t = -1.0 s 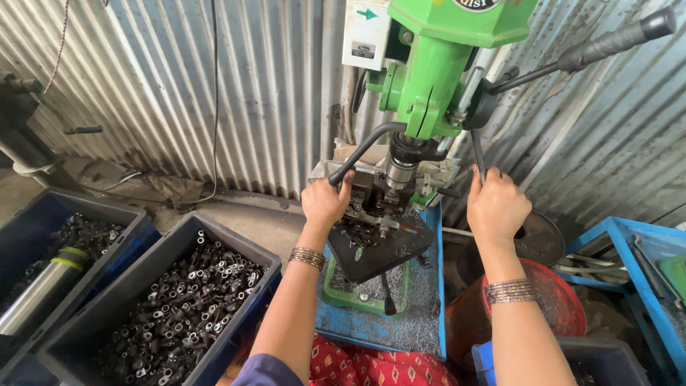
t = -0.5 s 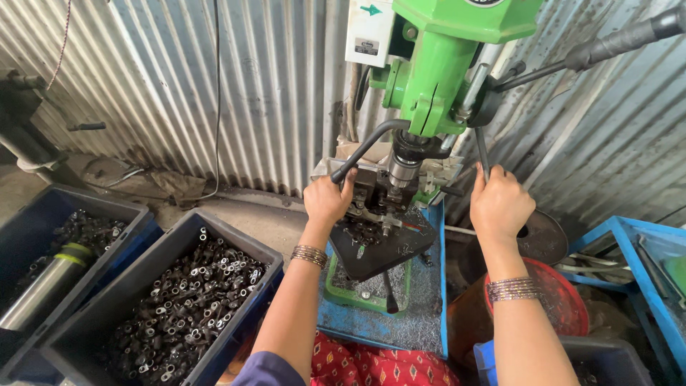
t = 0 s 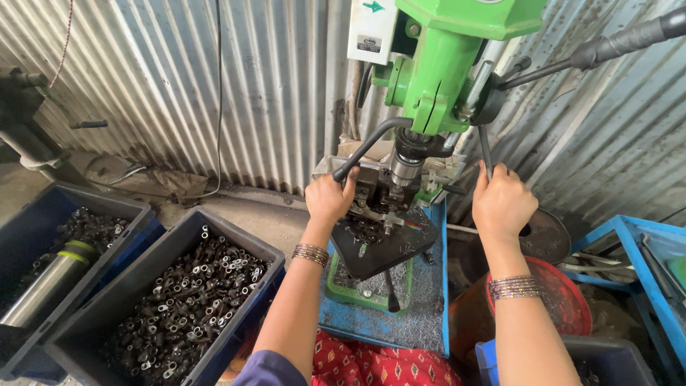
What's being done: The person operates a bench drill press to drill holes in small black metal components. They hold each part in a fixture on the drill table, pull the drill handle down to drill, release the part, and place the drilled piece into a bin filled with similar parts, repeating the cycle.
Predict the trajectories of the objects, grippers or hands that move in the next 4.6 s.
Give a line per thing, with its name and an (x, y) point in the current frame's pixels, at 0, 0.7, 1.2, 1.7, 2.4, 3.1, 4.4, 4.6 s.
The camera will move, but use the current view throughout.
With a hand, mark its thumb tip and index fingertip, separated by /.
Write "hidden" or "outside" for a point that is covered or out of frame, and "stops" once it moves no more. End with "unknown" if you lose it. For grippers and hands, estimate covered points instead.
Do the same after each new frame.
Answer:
metal toggle clamp lever: (368, 213) (368, 213) (369, 214) (370, 213) (369, 214) (369, 213) (348, 220) (348, 220)
left hand: (358, 170)/(344, 185) (357, 169)/(339, 189) (356, 169)/(340, 189) (356, 169)/(343, 183) (354, 170)/(341, 186) (354, 168)/(339, 186) (396, 241)/(419, 235) (506, 325)/(492, 294)
right hand: (482, 163)/(495, 177) (481, 162)/(493, 176) (481, 161)/(492, 176) (482, 159)/(494, 173) (481, 161)/(493, 173) (478, 157)/(489, 161) (497, 183)/(509, 196) (498, 182)/(509, 195)

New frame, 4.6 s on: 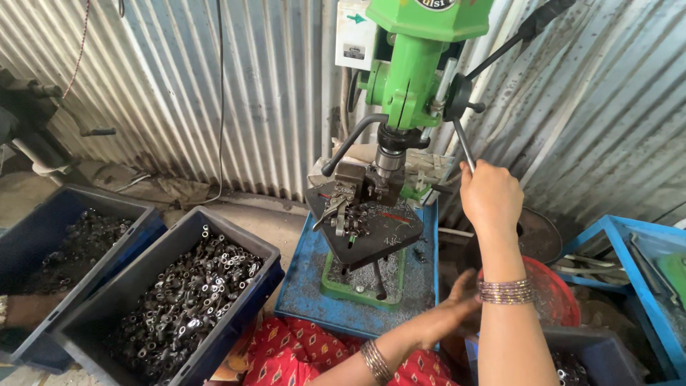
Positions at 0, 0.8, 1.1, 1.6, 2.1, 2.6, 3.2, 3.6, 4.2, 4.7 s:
metal toggle clamp lever: (336, 207) (336, 207) (336, 207) (336, 207) (336, 207) (336, 207) (341, 199) (359, 206) stops
small black metal component: hidden hidden hidden hidden (378, 209) (373, 199) (381, 194) stops
left hand: (475, 294)/(466, 272) (360, 247)/(350, 231) (362, 250)/(355, 236) (396, 240)/(383, 235) (385, 204)/(388, 204) (377, 199)/(373, 196) (345, 187)/(340, 180) (350, 170)/(338, 160) (349, 163)/(338, 157) (348, 162)/(338, 159)

